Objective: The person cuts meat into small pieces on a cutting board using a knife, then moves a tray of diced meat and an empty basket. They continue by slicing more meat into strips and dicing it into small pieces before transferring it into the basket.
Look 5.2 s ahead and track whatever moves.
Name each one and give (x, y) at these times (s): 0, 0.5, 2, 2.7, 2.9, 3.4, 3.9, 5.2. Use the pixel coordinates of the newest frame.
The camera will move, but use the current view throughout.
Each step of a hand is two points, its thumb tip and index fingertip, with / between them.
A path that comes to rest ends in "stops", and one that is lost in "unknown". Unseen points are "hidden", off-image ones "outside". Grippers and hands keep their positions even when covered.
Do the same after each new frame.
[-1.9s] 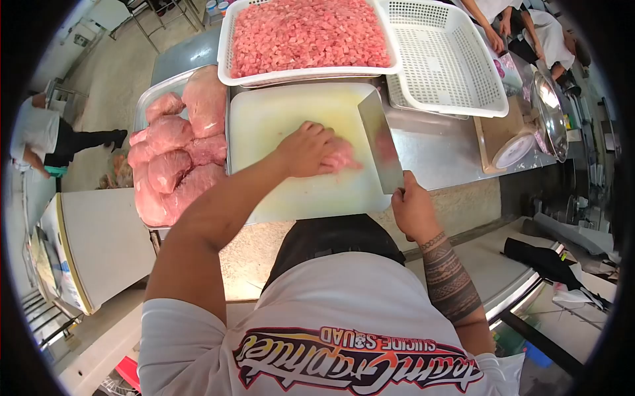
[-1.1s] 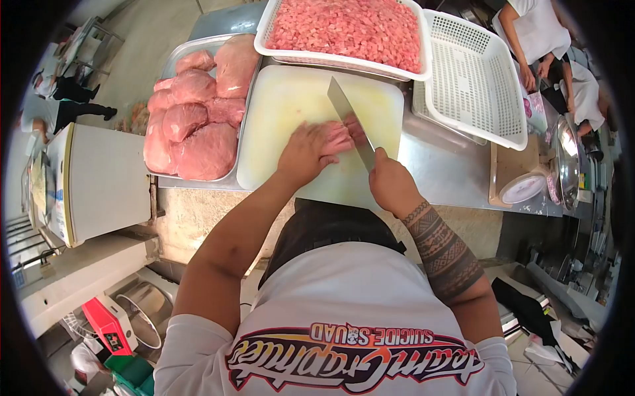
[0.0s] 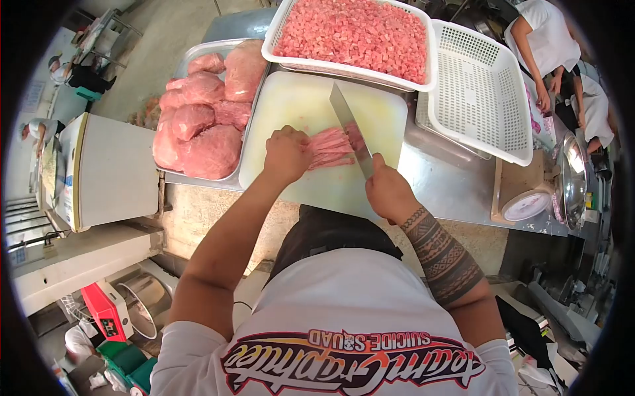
cleaver with wooden handle: (353, 134) (354, 134) (345, 125) (327, 109) (327, 105) (317, 105) (313, 102) (312, 116)
bunch of raw meat strips: (328, 148) (336, 147) (335, 138) (335, 140) (334, 135) (335, 136) (332, 135) (328, 138)
left hand: (308, 149)/(303, 141) (341, 154)/(333, 131) (328, 135)/(326, 124) (335, 137)/(326, 124) (335, 139)/(324, 123) (324, 134)/(320, 124) (322, 134)/(320, 124) (318, 139)/(311, 128)
right hand: (372, 180)/(377, 170) (373, 178)/(378, 169) (378, 171)/(379, 158) (359, 163)/(347, 119) (359, 155)/(345, 111) (347, 158)/(336, 114) (345, 147)/(332, 104) (344, 170)/(331, 127)

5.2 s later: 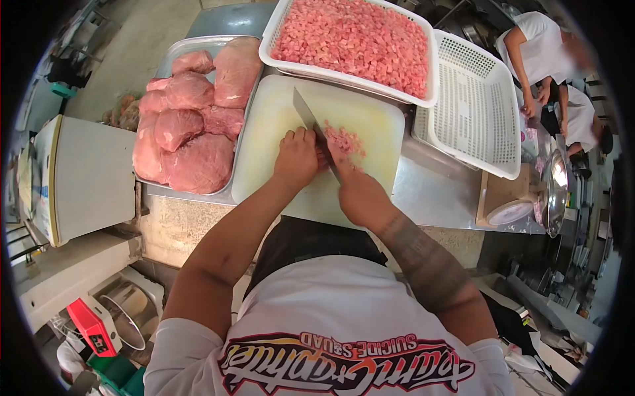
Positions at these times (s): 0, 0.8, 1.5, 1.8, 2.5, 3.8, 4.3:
cleaver with wooden handle: (316, 131) (309, 131) (297, 139) (298, 137) (288, 146) (284, 133) (279, 129)
left hand: (316, 151)/(309, 139) (310, 159)/(301, 145) (298, 160)/(297, 150) (291, 161)/(291, 151) (289, 165)/(289, 156) (286, 162)/(288, 158) (282, 160)/(285, 158)
right hand: (348, 188)/(336, 144) (346, 181)/(327, 136) (336, 190)/(317, 148) (338, 186)/(316, 140) (330, 198)/(310, 157) (309, 181)/(301, 138) (307, 180)/(299, 137)

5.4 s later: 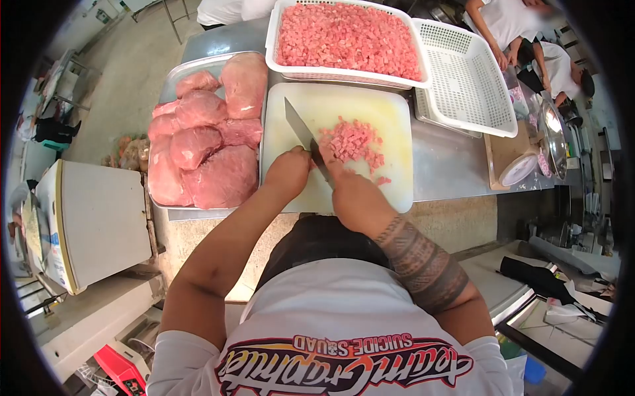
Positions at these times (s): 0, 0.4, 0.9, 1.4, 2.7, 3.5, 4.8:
cleaver with wooden handle: (310, 142) (331, 134) (339, 160) (433, 168) (386, 148) (390, 92) (338, 142)
bunch of raw meat strips: (351, 145) (353, 148) (375, 142) (375, 142) (388, 157) (420, 94) hidden
left hand: (304, 164)/(305, 165) (300, 160)/(301, 147) (384, 191)/(409, 169) (314, 135)/(293, 110) (396, 183)/(381, 149) (413, 121)/(408, 82) (357, 168)/(339, 135)
right hand: (338, 189)/(328, 147) (359, 181)/(363, 131) (405, 211)/(407, 198) (465, 217)/(462, 192) (400, 189)/(395, 190) (408, 157)/(408, 161) (340, 208)/(338, 199)

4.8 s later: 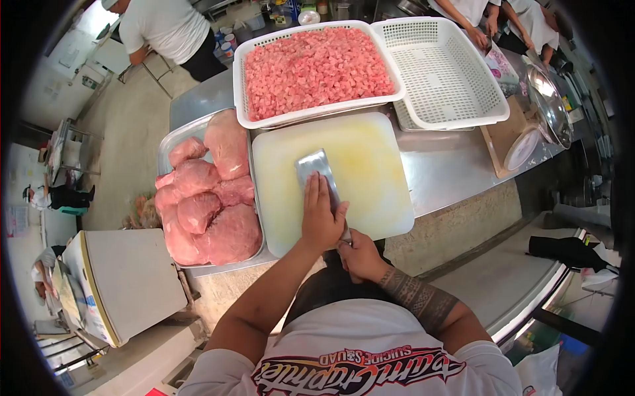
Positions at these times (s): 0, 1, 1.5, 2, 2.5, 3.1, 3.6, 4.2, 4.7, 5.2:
cleaver with wooden handle: (325, 180) (454, 193) (450, 188) (428, 186) (374, 175) (326, 184) (352, 170) (196, 171) stops
white basket of diced meat: (317, 72) (317, 72) (317, 72) (317, 72) (317, 72) (317, 72) (317, 72) (318, 74) (321, 72) (406, 58)
left hand: (347, 203)/(322, 176) (365, 176)/(359, 153) (414, 189)/(408, 186) (347, 123)/(334, 89) (297, 252)/(287, 238) (169, 155)/(165, 144) (188, 143)/(184, 123) (240, 97)/(234, 91) (238, 90)/(236, 87) (230, 41)/(234, 31)
right hand: (339, 244)/(337, 234) (462, 235)/(461, 233) (471, 224)/(469, 222) (461, 223)/(457, 219) (417, 211)/(413, 208) (333, 227)/(340, 218) (351, 220)/(356, 198) (395, 76)/(406, 71) (392, 68)/(397, 70) (511, 92)/(510, 92)

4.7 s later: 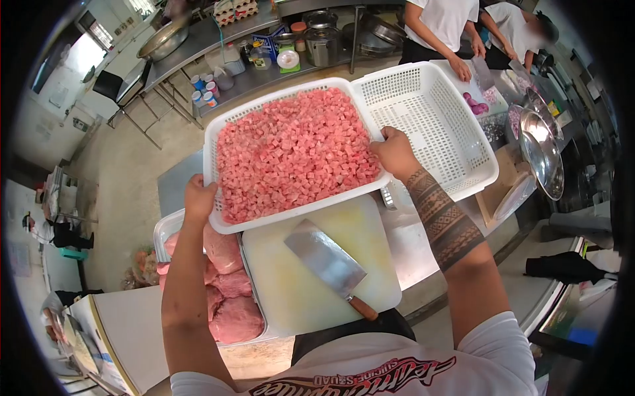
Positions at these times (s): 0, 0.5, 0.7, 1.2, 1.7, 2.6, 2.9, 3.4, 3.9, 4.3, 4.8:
white basket of diced meat: (295, 153) (383, 169) (473, 208) (521, 191) (353, 168) (347, 185) (348, 185) (343, 187) (301, 180) (182, 221) (153, 183)
left hand: (213, 184)/(211, 179) (182, 176)/(185, 158) (227, 193)/(233, 173) (458, 136)/(455, 124) (277, 131)/(282, 124) (204, 144)/(220, 136) (197, 139)/(216, 135) (197, 143)/(216, 138) (186, 171)/(198, 146) (129, 221)/(131, 200) (130, 202)/(130, 196)
right hand: (370, 144)/(376, 142) (502, 198)/(501, 195) (550, 258)/(550, 251) (579, 228)/(578, 228) (517, 216)/(514, 216) (471, 224)/(458, 205) (479, 215)/(462, 201) (481, 210)/(462, 195) (458, 243)/(463, 203) (307, 300)/(327, 234) (197, 166)/(205, 159)

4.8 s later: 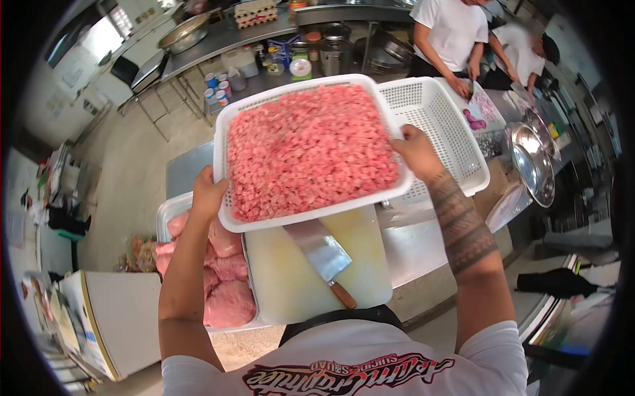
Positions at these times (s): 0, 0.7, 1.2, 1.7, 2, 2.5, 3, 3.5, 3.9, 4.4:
white basket of diced meat: (311, 151) (305, 149) (327, 155) (311, 153) (311, 151) (314, 151) (344, 140) (401, 129) (404, 138) (404, 138)
empty white perforated basket: (435, 137) (435, 137) (464, 166) (459, 168) (443, 160) (464, 210) (458, 271) (455, 287) (423, 261) (279, 208)
shallow steel tray: (409, 205) (409, 205) (409, 211) (409, 216) (409, 219) (418, 215) (424, 258) (433, 280) (404, 263) (296, 223)
shallow steel tray: (340, 202) (340, 202) (340, 202) (340, 202) (340, 202) (340, 202) (346, 187) (402, 171) (405, 175) (410, 181)
left hand: (226, 181)/(225, 171) (228, 172)/(227, 171) (242, 173)/(239, 177) (229, 174)/(227, 176) (226, 172)/(222, 176) (234, 181)/(231, 167) (275, 165)/(269, 147) (349, 145)/(340, 129) (330, 157)/(341, 162) (205, 253)/(210, 223)
right hand: (392, 144)/(394, 139) (443, 174)/(445, 176) (452, 199)/(449, 200) (446, 208)/(438, 209) (455, 201)/(447, 202) (466, 250)/(457, 250) (459, 323)/(452, 313) (462, 343)/(456, 333) (474, 320)/(465, 308) (375, 178)/(361, 179)

